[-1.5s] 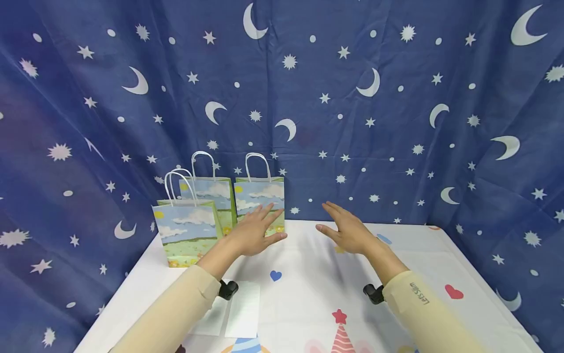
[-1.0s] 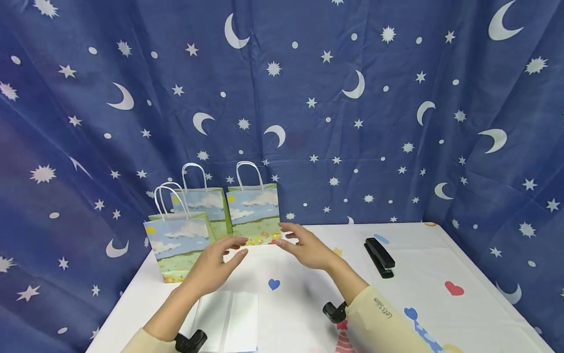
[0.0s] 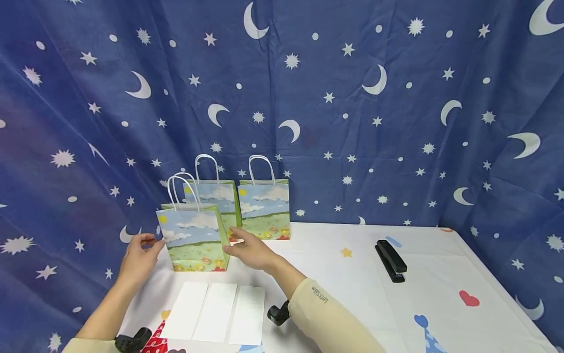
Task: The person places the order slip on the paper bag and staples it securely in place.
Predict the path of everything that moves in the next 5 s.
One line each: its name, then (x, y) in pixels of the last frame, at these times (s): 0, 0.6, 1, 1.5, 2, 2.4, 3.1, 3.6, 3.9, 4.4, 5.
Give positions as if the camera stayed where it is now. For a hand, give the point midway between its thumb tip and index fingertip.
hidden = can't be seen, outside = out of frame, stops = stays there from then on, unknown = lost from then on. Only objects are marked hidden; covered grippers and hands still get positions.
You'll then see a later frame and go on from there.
landscape-print paper bag: (194, 239) (196, 239) (210, 234) (241, 231) (281, 238) (303, 247) (309, 260) stops
left hand: (159, 238) (172, 234) (186, 231) (215, 235) (256, 239) (278, 248) (284, 256) (281, 240) stops
right hand: (224, 236) (220, 239) (236, 232) (268, 229) (306, 238) (330, 248) (336, 260) (342, 245) (339, 232) (337, 237) (336, 238)

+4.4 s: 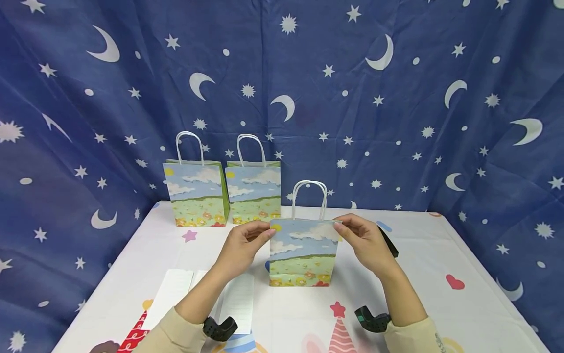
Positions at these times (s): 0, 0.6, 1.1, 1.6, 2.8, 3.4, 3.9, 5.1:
white order slip: (239, 303) (239, 303) (239, 303) (239, 303) (253, 297) (267, 262) (287, 246) (308, 245)
left hand: (273, 231) (273, 231) (261, 253) (241, 280) (245, 274) (254, 251) (277, 225) (295, 229)

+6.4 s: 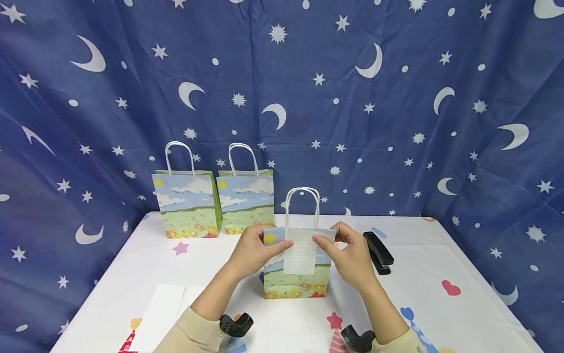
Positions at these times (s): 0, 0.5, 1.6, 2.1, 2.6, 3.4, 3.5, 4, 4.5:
black stapler: (378, 252) (378, 252) (378, 252) (376, 252) (370, 251) (372, 226) (377, 221) (380, 212) (365, 225)
right hand: (320, 241) (319, 239) (380, 236) (381, 245) (370, 246) (375, 224) (380, 220) (378, 213) (353, 230)

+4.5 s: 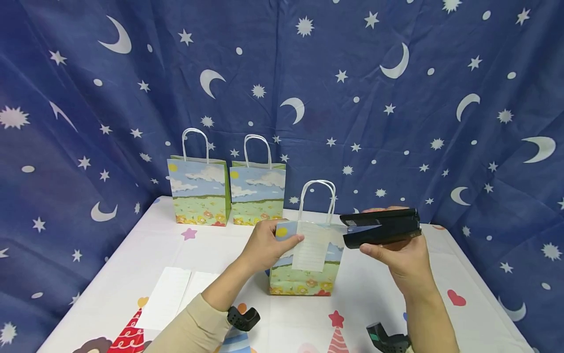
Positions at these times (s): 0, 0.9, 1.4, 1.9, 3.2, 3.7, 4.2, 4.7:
landscape-print paper bag: (306, 260) (308, 264) (309, 266) (312, 270) (319, 278) stops
white order slip: (311, 248) (315, 250) (316, 255) (320, 260) (324, 267) stops
black stapler: (381, 227) (345, 233) (347, 233) (347, 230) (336, 236) stops
left hand: (292, 241) (298, 244) (306, 248) (308, 252) (310, 258) (315, 251) (321, 250) (322, 250)
right hand: (368, 231) (334, 235) (336, 236) (346, 227) (326, 241) (325, 242) stops

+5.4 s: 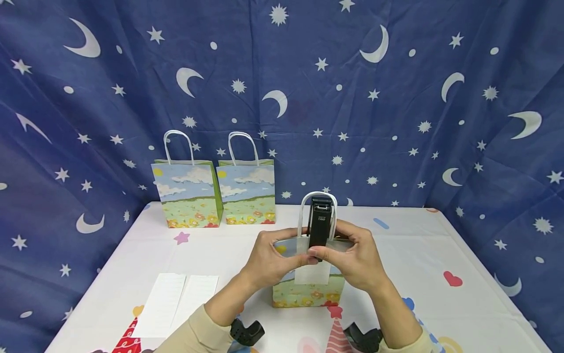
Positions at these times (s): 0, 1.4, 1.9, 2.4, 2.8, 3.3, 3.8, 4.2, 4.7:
landscape-print paper bag: (308, 273) (309, 269) (307, 268) (305, 266) (300, 262) (297, 260) stops
white order slip: (313, 260) (313, 257) (312, 257) (308, 255) (305, 252) (301, 249) stops
black stapler: (319, 228) (322, 229) (337, 220) (385, 204) (389, 195) (398, 208) (386, 227) (381, 243) (380, 250)
left hand: (313, 245) (305, 238) (306, 245) (303, 243) (298, 235) stops
right hand: (310, 240) (318, 231) (334, 220) (378, 207) (390, 192) (403, 198) (385, 218) (379, 232) (381, 240)

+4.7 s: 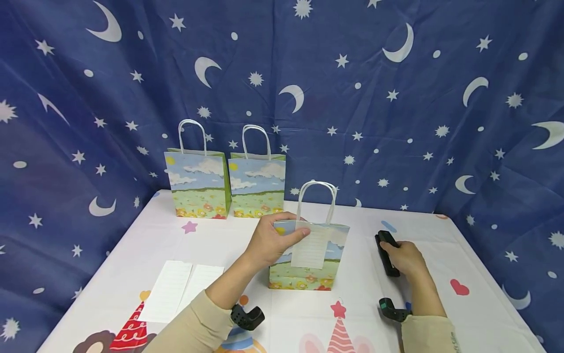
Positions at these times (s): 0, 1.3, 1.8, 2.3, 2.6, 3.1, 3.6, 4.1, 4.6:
landscape-print paper bag: (306, 255) (306, 258) (305, 258) (312, 231) (320, 219) (325, 206) (324, 201) stops
white order slip: (310, 245) (311, 247) (308, 246) (315, 219) (324, 207) (329, 194) (327, 190) stops
left hand: (306, 229) (282, 252) (275, 248) (281, 219) (291, 207) (293, 197) (296, 197) (295, 199) (291, 208)
right hand: (389, 243) (338, 253) (335, 255) (339, 227) (348, 210) (351, 197) (349, 197) (351, 196) (353, 200)

